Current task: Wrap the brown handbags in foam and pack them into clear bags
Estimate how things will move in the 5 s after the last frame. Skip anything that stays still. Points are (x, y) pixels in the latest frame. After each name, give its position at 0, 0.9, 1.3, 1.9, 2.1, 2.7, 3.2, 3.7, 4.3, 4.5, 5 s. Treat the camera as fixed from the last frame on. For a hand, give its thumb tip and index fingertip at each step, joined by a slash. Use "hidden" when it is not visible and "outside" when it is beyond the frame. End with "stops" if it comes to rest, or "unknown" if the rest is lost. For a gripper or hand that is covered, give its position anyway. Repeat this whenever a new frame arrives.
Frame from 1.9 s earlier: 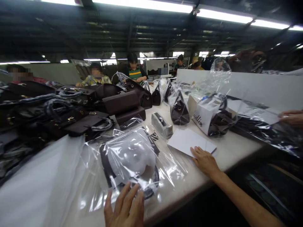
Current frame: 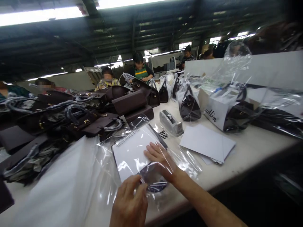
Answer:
foam-wrapped brown handbag: (140, 154) (137, 152) (135, 143) (135, 143) (136, 144) (135, 146) (135, 145) (137, 142) (139, 142) (136, 140) (124, 138)
clear plastic bag with logo: (144, 163) (146, 163) (150, 163) (141, 160) (138, 161) (139, 167) (142, 164) (144, 163) (146, 165) (139, 157) (123, 138)
white cardboard insert: (135, 151) (134, 144) (131, 136) (131, 135) (132, 135) (130, 138) (130, 138) (132, 133) hidden hidden hidden
white cardboard insert with brown back: (207, 143) (207, 138) (231, 115) (192, 165) (174, 188) (187, 174) (157, 173) (155, 169) (150, 164) (144, 160) (126, 147)
left hand: (139, 192)/(146, 185) (141, 173)/(149, 164) (138, 154)/(140, 148) (138, 151)/(139, 145) (139, 156)/(141, 148) (138, 162)/(144, 153) (144, 160)/(144, 153) (135, 148)/(134, 141) (135, 146)/(134, 139) (130, 137)/(130, 133) (103, 111)/(109, 113)
right hand: (149, 164)/(144, 155) (212, 154)/(209, 153) (250, 140)/(248, 132) unknown

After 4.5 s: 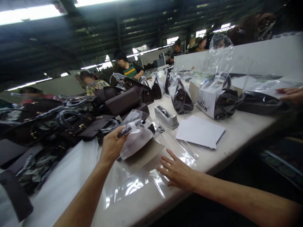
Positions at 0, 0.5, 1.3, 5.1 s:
foam-wrapped brown handbag: (135, 136) (122, 135) (115, 162) (144, 148)
clear plastic bag with logo: (140, 151) (122, 135) (112, 156) (143, 143)
white cardboard insert with brown back: (144, 153) (127, 143) (119, 172) hidden
left hand: (129, 133)/(129, 130) (99, 111)/(105, 114) (75, 104)/(81, 107) (149, 150)/(135, 138)
right hand: (166, 183)/(157, 168) (139, 129)/(142, 133) (81, 93)/(95, 96) (134, 133)/(136, 132)

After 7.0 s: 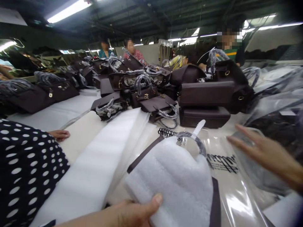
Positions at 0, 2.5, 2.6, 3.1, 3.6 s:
foam-wrapped brown handbag: (173, 183) (194, 197) (186, 195) (191, 208) (198, 220)
left hand: (150, 196)/(153, 187) (171, 226)/(179, 213) (170, 224)/(178, 212) outside/(188, 201) outside/(176, 213)
right hand: (226, 148)/(233, 131) (190, 194)/(182, 162) outside/(190, 177) outside/(226, 212) outside

